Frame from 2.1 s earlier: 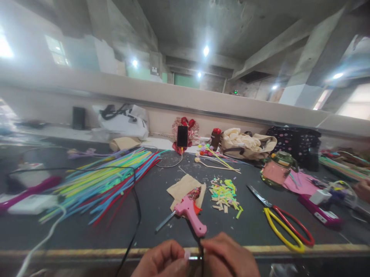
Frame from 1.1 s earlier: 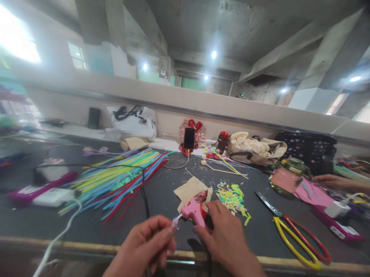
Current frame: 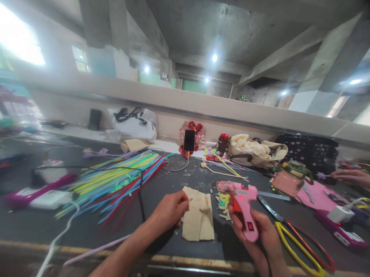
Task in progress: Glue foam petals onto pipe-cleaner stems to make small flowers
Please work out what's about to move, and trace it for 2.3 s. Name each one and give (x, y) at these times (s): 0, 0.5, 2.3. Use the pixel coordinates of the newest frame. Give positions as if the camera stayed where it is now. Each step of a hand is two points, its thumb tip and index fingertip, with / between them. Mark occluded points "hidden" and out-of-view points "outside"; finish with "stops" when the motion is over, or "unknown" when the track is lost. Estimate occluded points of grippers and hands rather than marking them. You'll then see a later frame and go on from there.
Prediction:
pink hot glue gun: (242, 199) (245, 208) (230, 235)
lilac pipe cleaner: (101, 248) (101, 259) (185, 213)
left hand: (189, 203)/(189, 209) (188, 196)/(188, 200) (186, 211)/(186, 218)
right hand: (248, 208)/(238, 211) (249, 217)/(234, 216) (211, 221)/(207, 212)

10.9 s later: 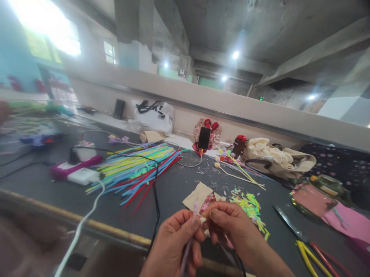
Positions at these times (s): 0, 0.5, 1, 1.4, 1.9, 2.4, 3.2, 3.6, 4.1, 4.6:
lilac pipe cleaner: (187, 250) (187, 261) (203, 227) (209, 234) (209, 237) (209, 235) (210, 234) (208, 230) stops
small cream petal piece: (203, 220) (205, 229) (217, 218) (216, 234) (215, 233) (216, 234) (214, 231) (213, 226) stops
left hand: (202, 216)/(202, 235) (204, 223)/(201, 236) (206, 228)/(200, 244) (209, 237)/(203, 249) (211, 240)/(205, 250) (211, 234)/(209, 246) (211, 234)/(209, 247) (209, 230)/(209, 244) (207, 234)/(210, 245) (207, 235)/(211, 245)
right hand: (208, 215)/(203, 221) (206, 226)/(207, 232) (219, 215)/(220, 223) (218, 232)/(220, 238) (216, 232)/(219, 238) (216, 232)/(220, 239) (215, 227)/(218, 234) (215, 220)/(216, 227) (216, 224)/(215, 228) (215, 225)/(216, 230)

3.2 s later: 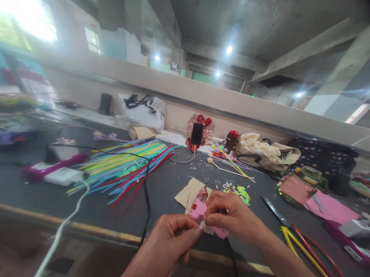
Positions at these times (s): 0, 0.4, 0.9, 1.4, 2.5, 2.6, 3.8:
lilac pipe cleaner: (200, 227) (198, 223) (197, 225) (197, 225) (195, 217) (195, 218) (193, 215)
small cream petal piece: (204, 224) (202, 219) (201, 221) (201, 221) (201, 216) (201, 216) (196, 211)
left hand: (201, 227)/(200, 239) (199, 224)/(199, 237) (197, 228)/(200, 238) (197, 229)/(201, 237) (191, 225)/(196, 231) (192, 225)/(197, 231) (192, 216)/(192, 229)
right hand: (204, 220)/(208, 227) (205, 213)/(206, 220) (205, 217)/(205, 221) (205, 218)/(206, 223) (205, 214)/(200, 209) (203, 217)/(198, 210) (204, 211)/(200, 200)

